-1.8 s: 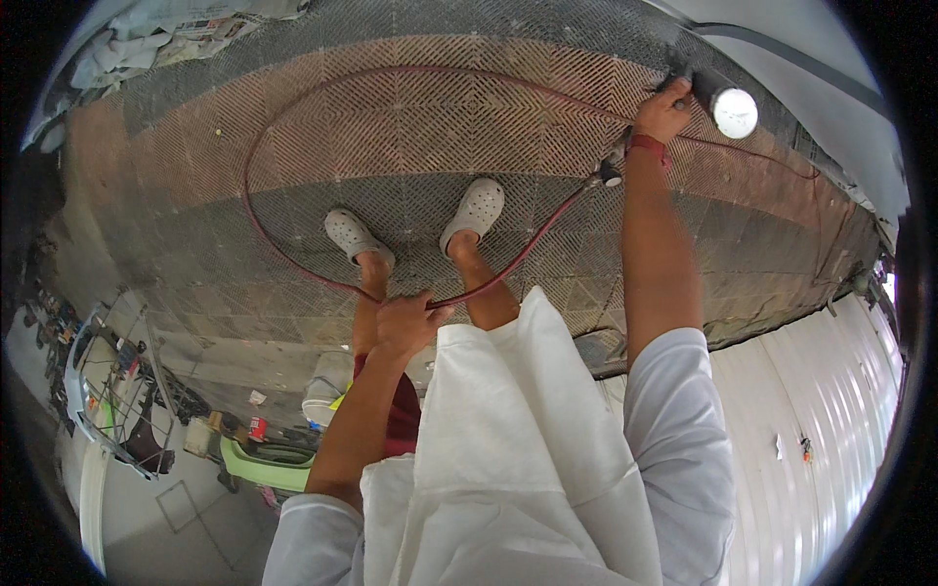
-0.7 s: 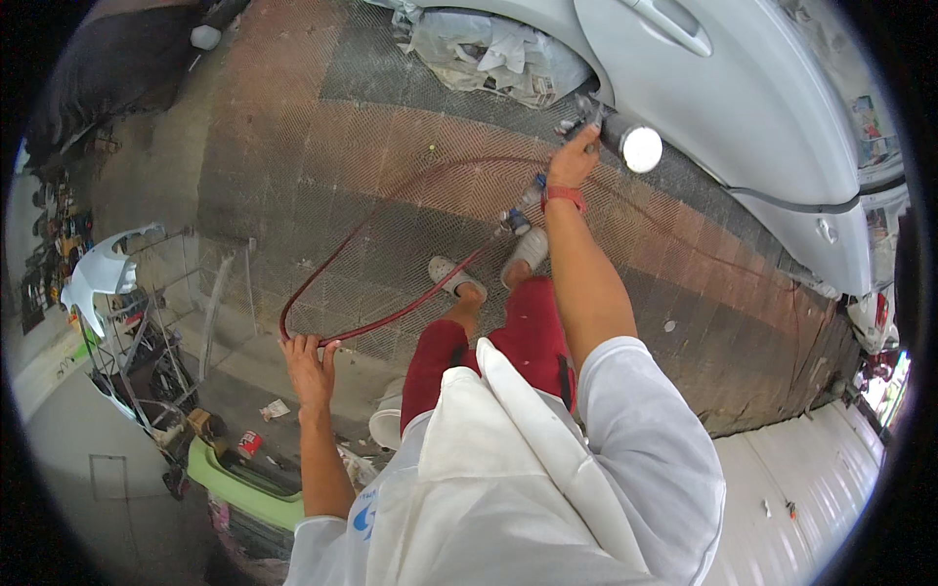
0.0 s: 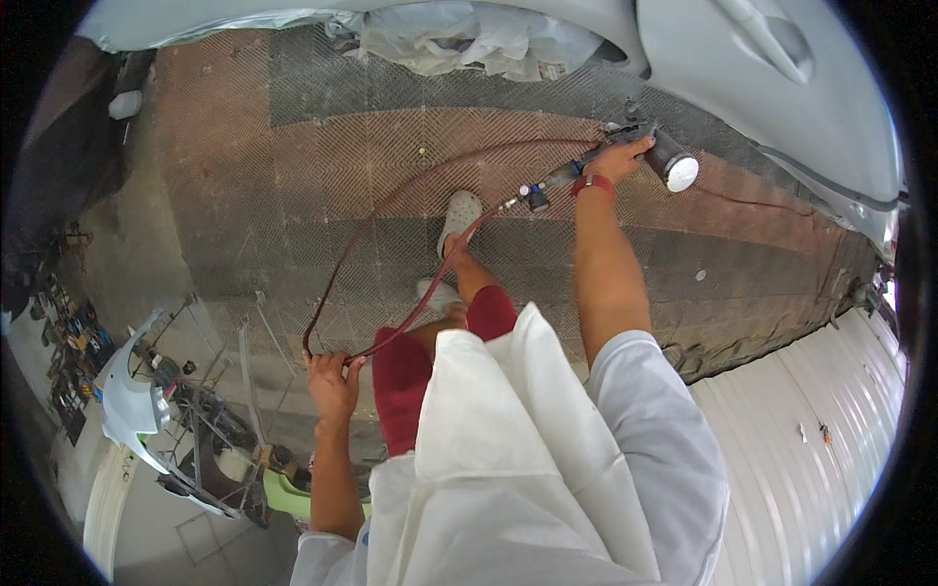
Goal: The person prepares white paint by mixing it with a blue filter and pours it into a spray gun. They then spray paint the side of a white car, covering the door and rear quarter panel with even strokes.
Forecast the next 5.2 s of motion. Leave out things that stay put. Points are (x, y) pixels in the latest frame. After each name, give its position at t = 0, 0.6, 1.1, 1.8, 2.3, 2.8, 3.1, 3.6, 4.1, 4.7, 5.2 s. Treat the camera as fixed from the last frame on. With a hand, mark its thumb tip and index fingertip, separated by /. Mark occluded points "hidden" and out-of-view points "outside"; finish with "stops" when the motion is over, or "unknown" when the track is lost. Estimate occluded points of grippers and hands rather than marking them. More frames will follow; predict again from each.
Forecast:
paint spray gun with cup: (645, 142) (643, 121) (364, 90) (635, 136) (174, 78) (300, 24) (616, 96) (392, 5) (82, 86) (736, 26) hidden
red air hose: (356, 237) (339, 217) (242, 246) (219, 245) (201, 315) (193, 294) (216, 325) (210, 313) (183, 307) (228, 321) (223, 306)
left hand: (362, 359)/(348, 362) (322, 337)/(307, 332) (219, 350)/(210, 343) (202, 329)/(195, 324) (170, 354)/(167, 356) (187, 342)/(181, 339) (197, 325)/(190, 313) (173, 303)/(168, 297) (161, 304)/(159, 297) (180, 294)/(179, 280) (168, 282)/(167, 275)
right hand: (655, 138)/(627, 146) (640, 115)/(623, 121) (328, 113)/(366, 106) (591, 102)/(577, 119) (149, 102)/(186, 78) (250, 49)/(312, 50) (570, 78)/(556, 106) (319, 8)/(389, 48) (55, 118)/(115, 88) outside/(612, 40) unknown

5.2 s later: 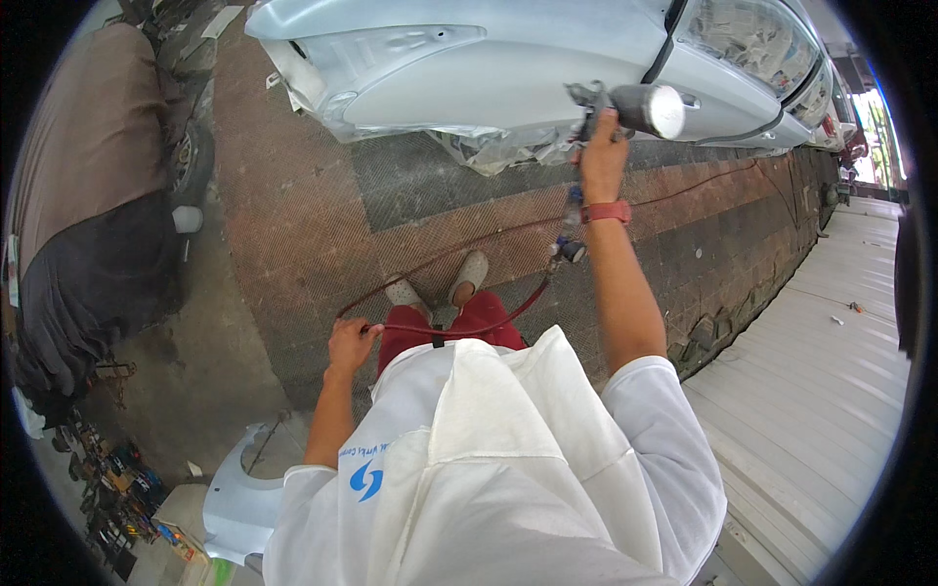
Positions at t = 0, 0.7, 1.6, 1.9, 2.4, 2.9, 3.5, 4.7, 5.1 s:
paint spray gun with cup: (613, 108) (662, 94) (513, 19) (316, 14) (251, 1) outside (736, 43) outside outside
red air hose: (447, 333) (524, 337) (507, 315) (397, 301) (340, 270) (580, 302) (609, 278) (624, 287) (653, 266)
left hand: (382, 328)/(368, 329) (424, 328)/(410, 322) (509, 109)/(527, 116) (347, 110)/(362, 109) (257, 115)/(284, 106) (404, 296)/(395, 299) (443, 274)/(428, 271) (423, 278)/(409, 274) (468, 267)/(453, 259)
right hand: (609, 109)/(587, 122) (670, 86)/(642, 105) (504, 11)/(494, 48) (289, 20)/(313, 37) (227, 17)/(250, 42) outside/(579, 1) (724, 25)/(709, 46) outside outside

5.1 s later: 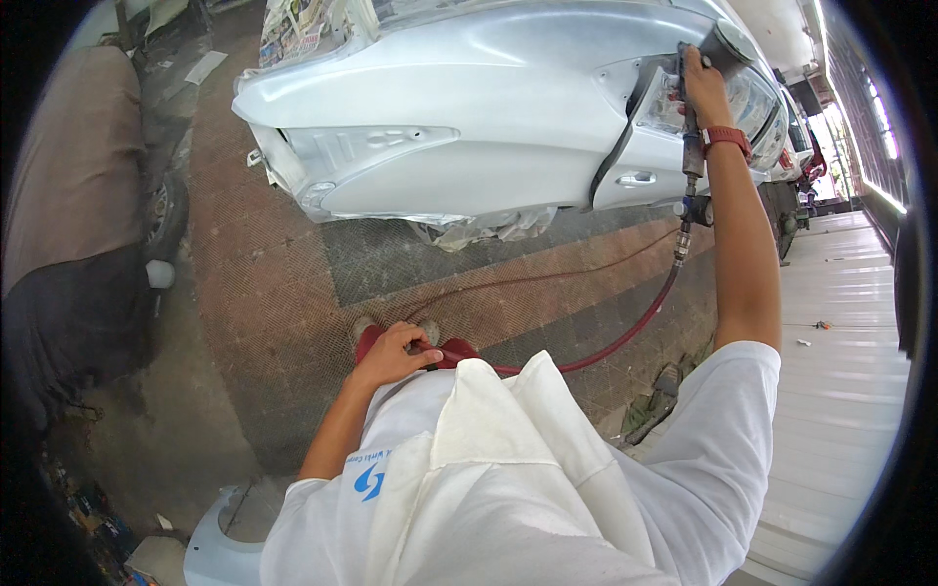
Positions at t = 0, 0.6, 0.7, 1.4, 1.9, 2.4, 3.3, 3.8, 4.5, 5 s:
paint spray gun with cup: (696, 70) (475, 2) outside (747, 25) (787, 70) (671, 46) (792, 98) (784, 83) (810, 112) (812, 134)
red air hose: (608, 349) (616, 329) (620, 330) (693, 293) (705, 270) (658, 296) (712, 276) (745, 233) (761, 241) (771, 237)
left hand: (440, 359)/(426, 350) (424, 341)/(413, 331) (423, 338)/(413, 328) (529, 290)/(515, 284) (570, 272)/(559, 272) (512, 311)/(501, 312) (647, 292)/(636, 293) (677, 264)/(667, 261) (688, 232)/(677, 235) (727, 231)/(714, 233)
right hand: (685, 43)/(677, 73) outside outside outside/(729, 7) (784, 46)/(771, 61) (678, 36)/(661, 65) (802, 70)/(783, 64) (784, 31)/(763, 24) (814, 99)/(803, 96) (818, 123)/(808, 123)

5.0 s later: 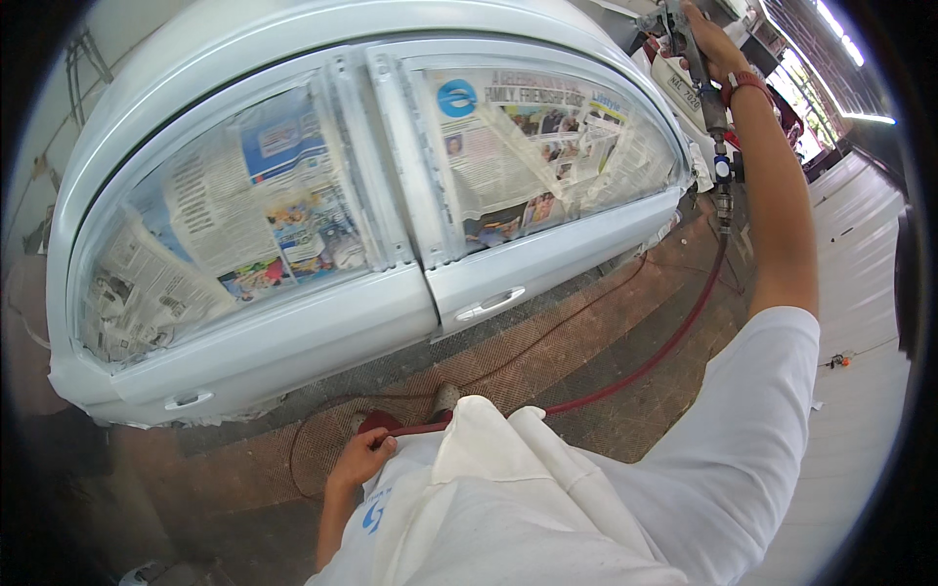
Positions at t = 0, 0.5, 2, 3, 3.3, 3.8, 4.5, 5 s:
paint spray gun with cup: (689, 44) (714, 92) (92, 209) (68, 271) (52, 342) (67, 364) (394, 319) (722, 316)
red air hose: (623, 384) (619, 372) (427, 431) (389, 441) (340, 453) (362, 446) (447, 547) (630, 494)
left hand: (396, 440)/(387, 436) (412, 445)/(409, 451) (295, 512)/(312, 525) (304, 524)/(327, 532) (317, 548)/(342, 553) (326, 543)/(352, 544) (186, 503)/(185, 456) unknown
right hand: (681, 1)/(662, 22) (703, 64)/(695, 93) (65, 211)/(113, 220) (51, 281)/(70, 273) (44, 361)/(62, 347) (62, 383)/(82, 370) (368, 307)/(371, 320) (766, 241)/(725, 251)

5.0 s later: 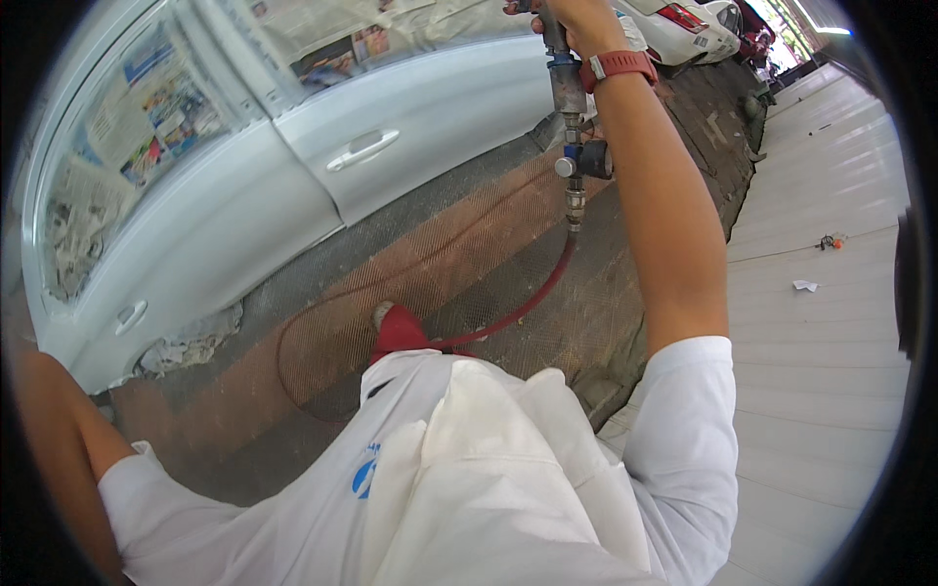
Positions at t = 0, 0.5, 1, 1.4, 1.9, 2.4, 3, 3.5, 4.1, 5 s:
paint spray gun with cup: (557, 44) outside outside outside (638, 11) outside outside (624, 21) (624, 26) outside
red air hose: (513, 316) (558, 126) (597, 139) (634, 155) (631, 169) (574, 186) (544, 187) (585, 189) (582, 208) (540, 178)
right hand: outside outside outside outside outside/(631, 16) outside outside (624, 19)/(613, 27) (627, 23)/(613, 31) outside

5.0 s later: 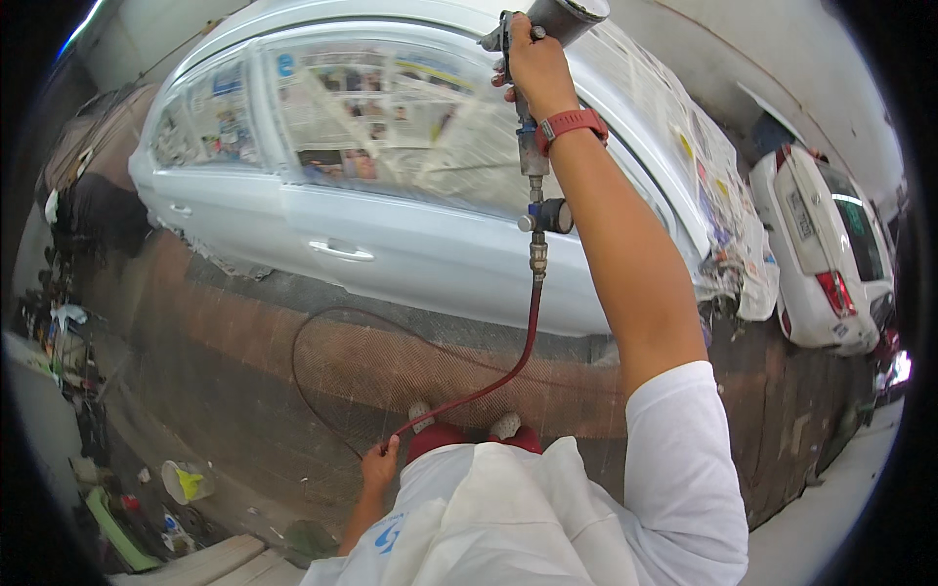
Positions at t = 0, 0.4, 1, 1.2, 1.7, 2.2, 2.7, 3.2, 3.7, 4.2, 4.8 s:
paint spray gun with cup: (520, 38) (321, 1) (386, 19) (555, 53) (722, 280) (714, 286) (493, 224) (293, 184) (453, 231) (674, 303) (663, 326)
red air hose: (484, 390) (438, 353) (454, 353) (496, 398) (522, 449) (557, 475) (444, 468) (361, 436) (428, 468) (510, 494) (482, 473)
left hand: (396, 437)/(388, 446) (356, 429)/(358, 437) (343, 415)/(348, 427) (356, 411)/(355, 423) (394, 416)/(382, 425) (433, 456)/(406, 456) (335, 461)/(329, 475) (282, 473)/(285, 493) (313, 451)/(306, 463) (398, 462)/(382, 465) (366, 459)/(361, 476)
right hand: (516, 16)/(501, 59) outside/(312, 22) outside/(363, 1) (546, 20)/(541, 55) (726, 264)/(708, 274) (713, 275)/(701, 295) (487, 212)/(481, 236) (281, 177)/(291, 202) (445, 224)/(445, 250) (678, 301)/(663, 320) (662, 317)/(649, 332)

